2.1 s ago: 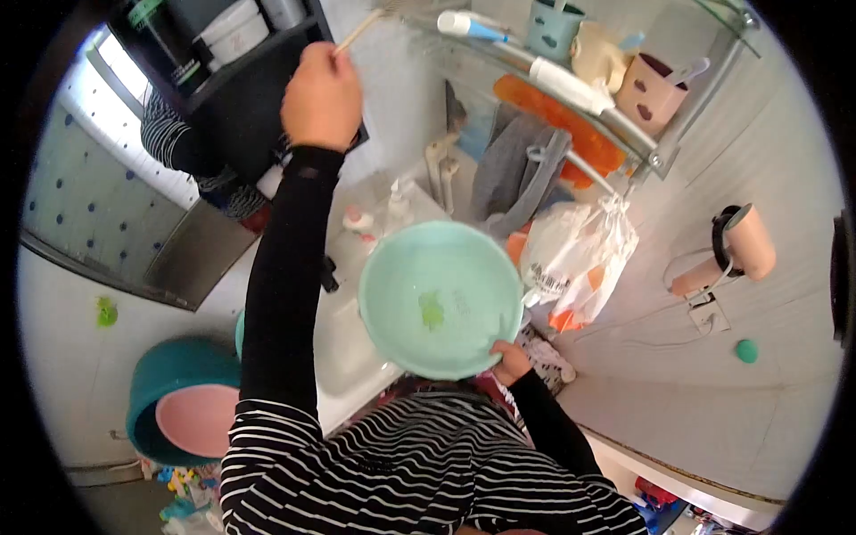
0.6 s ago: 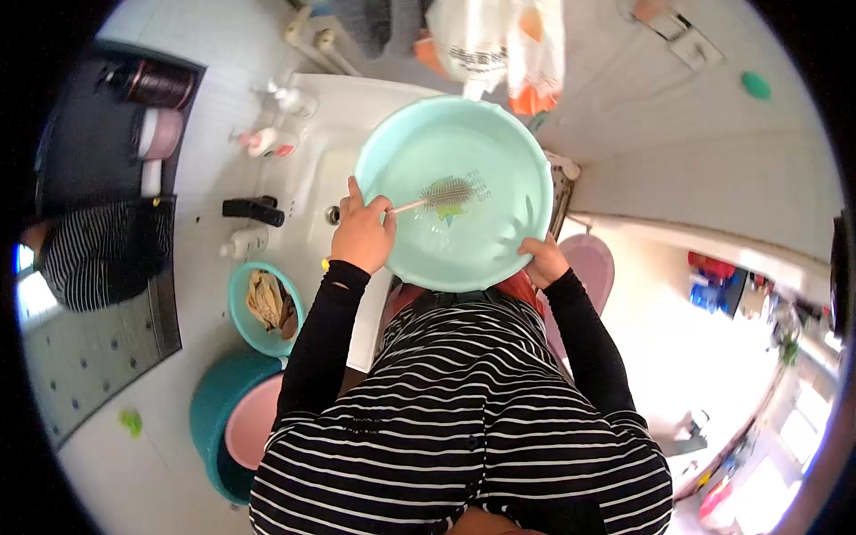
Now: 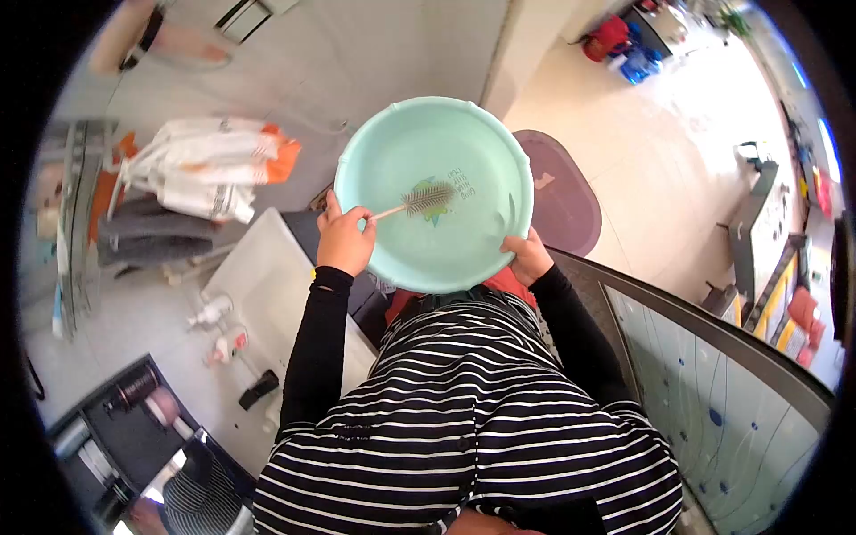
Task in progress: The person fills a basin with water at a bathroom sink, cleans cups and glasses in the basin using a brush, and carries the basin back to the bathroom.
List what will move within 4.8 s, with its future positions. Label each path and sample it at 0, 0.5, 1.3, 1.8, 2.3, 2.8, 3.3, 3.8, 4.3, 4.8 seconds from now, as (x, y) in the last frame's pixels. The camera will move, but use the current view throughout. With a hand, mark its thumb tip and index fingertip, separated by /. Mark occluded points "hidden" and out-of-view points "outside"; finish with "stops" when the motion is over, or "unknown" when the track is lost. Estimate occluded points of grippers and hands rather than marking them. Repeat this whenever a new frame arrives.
mint green plastic basin: (433, 195) (552, 162) (646, 136) (681, 122) (718, 123) (752, 135) (769, 149) (777, 156) (772, 161) (742, 161)
long-handled cup brush: (389, 213) (529, 138) (651, 96) (690, 88) (728, 95) (760, 114) (782, 131) (786, 142) (783, 147) (752, 149)
left hand: (373, 223)/(369, 217) (514, 134)/(510, 131) (645, 86)/(640, 83) (685, 78)/(681, 76) (725, 86)/(722, 84) (758, 106)/(756, 104) (781, 124)/(779, 123) (786, 138)/(784, 136) (783, 142)/(782, 141) (751, 146)/(750, 144)
right hand: (503, 246)/(499, 215) (595, 232)/(598, 209) (662, 185)/(664, 179) (703, 160)/(703, 158) (736, 150)/(733, 151) (771, 161)/(768, 160) (781, 167)/(778, 168) (788, 175)/(785, 175) (781, 175)/(778, 177) (752, 175)/(750, 176)

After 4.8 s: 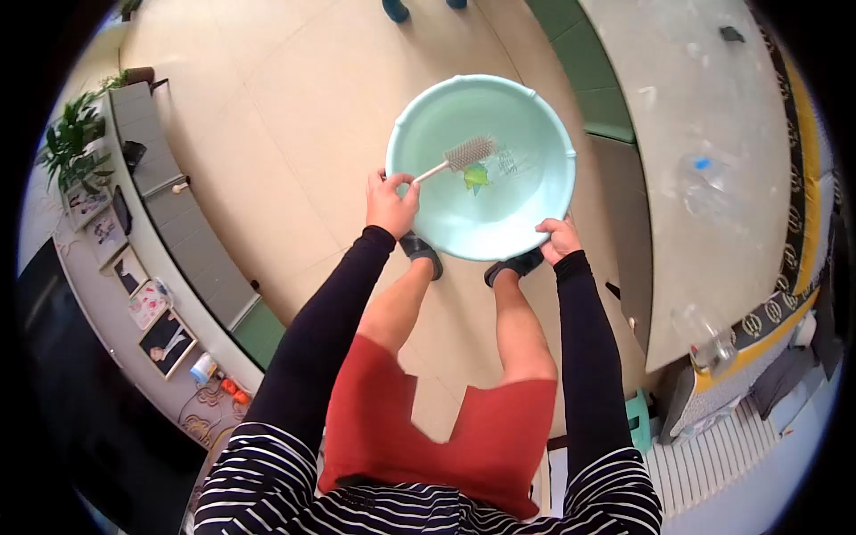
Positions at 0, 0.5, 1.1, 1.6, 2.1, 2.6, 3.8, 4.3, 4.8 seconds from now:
mint green plastic basin: (480, 167) (486, 139) stops
long-handled cup brush: (429, 173) (450, 141) (451, 139) (462, 156) (480, 151) (451, 126) (453, 126) (466, 133) (460, 133)
small clear drinking glass: (728, 214) (728, 214) (728, 214) (728, 214) (738, 241) (587, 206) (501, 118) (494, 125) (488, 126)
left hand: (416, 187)/(410, 182) (439, 150)/(435, 147) (436, 141)/(433, 136) (461, 155)/(462, 152) (475, 157)/(480, 146) (443, 146)/(442, 136) (445, 133)/(457, 125) (457, 141)/(472, 132) (447, 137)/(461, 131)
right hand: (539, 226)/(539, 200) (529, 179)/(530, 164) (543, 191)/(547, 201) (714, 229)/(737, 232) (718, 232)/(724, 222) (555, 215)/(572, 180) (502, 130)/(498, 110) (501, 139)/(490, 120) (502, 140)/(493, 119)

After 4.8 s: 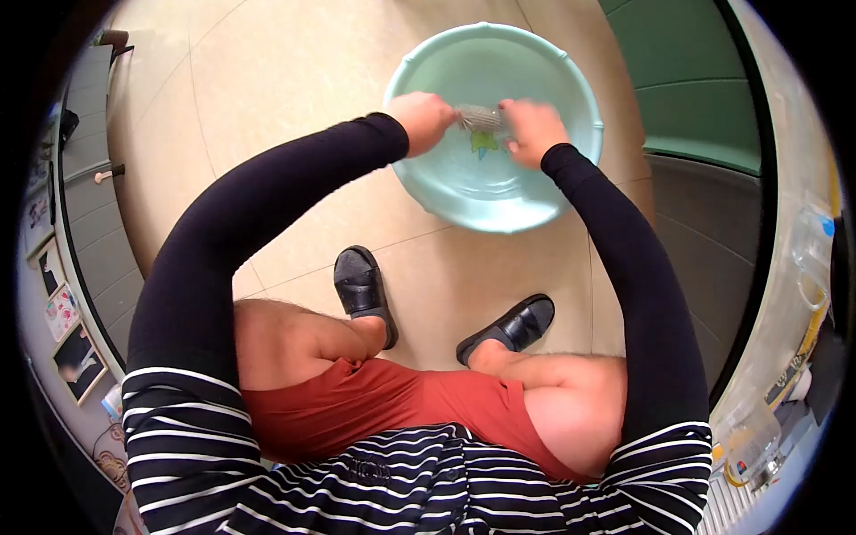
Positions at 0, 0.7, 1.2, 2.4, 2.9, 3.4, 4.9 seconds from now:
long-handled cup brush: (452, 116) (467, 123) (481, 120) (473, 122) (464, 115) (447, 103) (440, 98)
small clear drinking glass: (492, 123) (502, 134) (505, 124) (499, 132) (501, 123) (515, 125) (511, 124)
left hand: (430, 121)/(453, 116) (453, 124)/(475, 123) (460, 130)/(479, 124) (458, 120)/(482, 123) (446, 113)/(465, 111) (443, 105)/(446, 107) (431, 105)/(451, 93)
right hand: (516, 141)/(506, 106) (523, 140)/(514, 114) (521, 139)/(516, 106) (511, 149)/(506, 113) (511, 137)/(508, 99) (522, 141)/(520, 111) (502, 140)/(533, 112)

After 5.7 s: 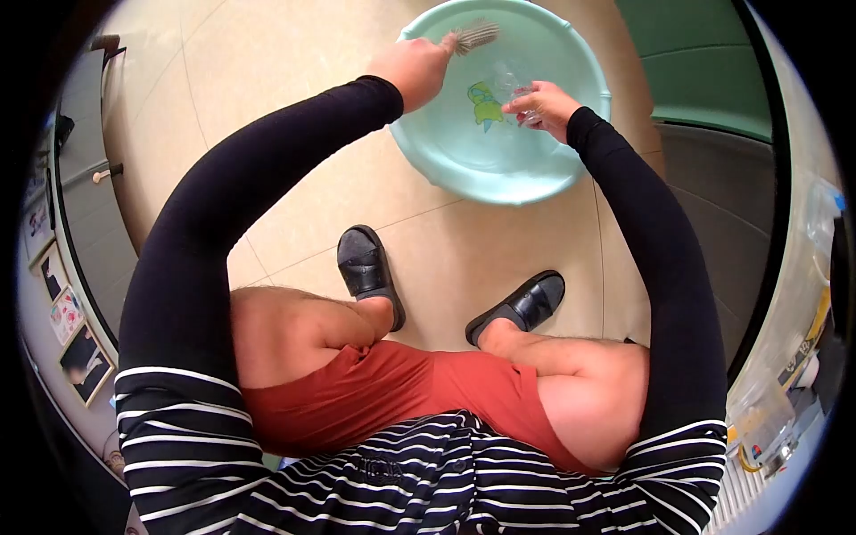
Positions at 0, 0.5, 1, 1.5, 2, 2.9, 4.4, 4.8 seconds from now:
long-handled cup brush: (444, 49) (433, 75) (438, 65) (434, 69) (439, 89) (471, 72) (489, 55) (490, 42)
small clear drinking glass: (524, 103) (528, 84) (502, 86) (516, 90) (511, 100) (507, 96) (512, 85) (516, 78)
left hand: (434, 65)/(450, 46) (425, 74)/(447, 72) (432, 74)/(458, 67) (427, 72)/(440, 73) (438, 92)/(445, 93) (468, 74)/(482, 78) (483, 69)/(478, 59) (481, 52)/(491, 36)
right hand: (504, 106)/(511, 95) (528, 109)/(533, 68) (501, 112)/(496, 70) (528, 99)/(520, 66) (531, 115)/(524, 78) (510, 116)/(507, 76) (506, 118)/(490, 71) (516, 115)/(495, 68)

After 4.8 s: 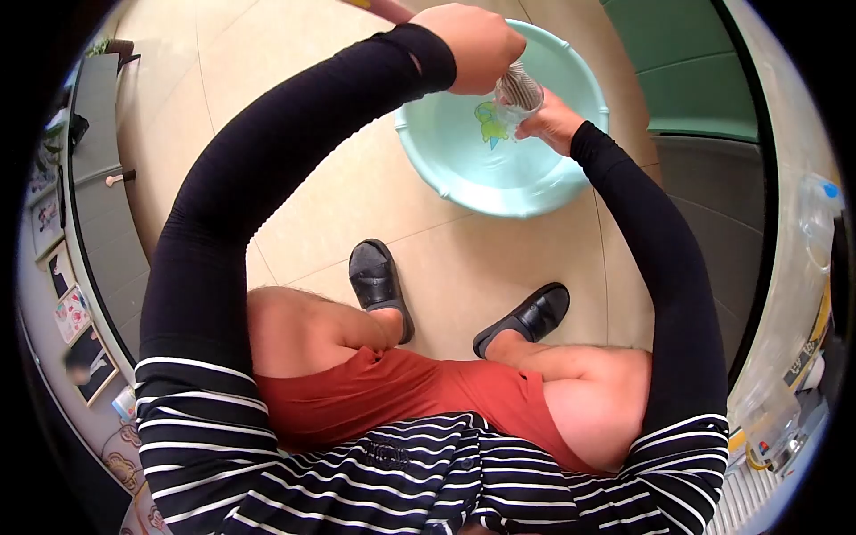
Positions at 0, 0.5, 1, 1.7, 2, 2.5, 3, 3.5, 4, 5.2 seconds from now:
long-handled cup brush: (495, 64) (464, 38) (417, 73) (439, 70) (423, 52) (444, 60) (428, 89) (447, 86) (428, 52) (432, 77)
small clear drinking glass: (519, 98) (530, 96) (518, 110) (516, 98) (522, 96) (525, 103) (507, 109) (513, 112) (519, 87) (537, 112)
left hand: (487, 73)/(496, 59) (450, 49)/(445, 43) (447, 93)/(441, 94) (436, 75)/(440, 75) (425, 50)/(428, 49) (447, 60)/(454, 54) (438, 99)/(435, 97) (439, 95)/(456, 77) (421, 59)/(429, 50) (428, 85)/(428, 87)
right hand: (519, 132)/(500, 88) (530, 124)/(522, 79) (542, 118)/(529, 90) (511, 119)/(520, 85) (517, 116)/(521, 85) (520, 129)/(510, 95) (520, 119)/(525, 95) (516, 123)/(533, 104) (508, 105)/(519, 75) (577, 110)/(566, 105)

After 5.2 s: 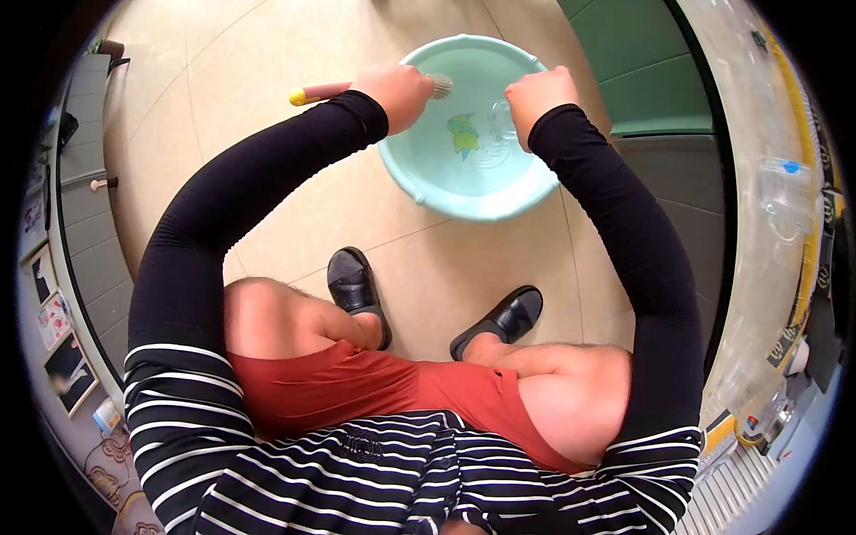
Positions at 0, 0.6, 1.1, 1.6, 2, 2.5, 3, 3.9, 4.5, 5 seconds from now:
long-handled cup brush: (409, 88) (404, 94) (412, 90) (417, 92) (420, 94) (416, 99) (400, 99) (415, 110) (430, 110) (435, 120)
small clear drinking glass: (506, 120) (542, 43) hidden (742, 32) (735, 34) (735, 34) (735, 34) (735, 34) (735, 34) hidden
glass measuring cup with blue label: (786, 194) (786, 194) (786, 194) (786, 194) (786, 194) (781, 187) (620, 106) (496, 125) (486, 131) (485, 135)
left hand: (405, 96)/(404, 98) (409, 105)/(409, 107) (416, 105)/(413, 107) (419, 108)/(415, 110) (418, 108)/(426, 105) (415, 109)/(417, 108) (397, 105)/(400, 107) (420, 115)/(424, 115) (423, 119)/(446, 108) (429, 132)/(455, 124)
right hand: (543, 116)/(533, 112) (530, 66)/(525, 12) unknown

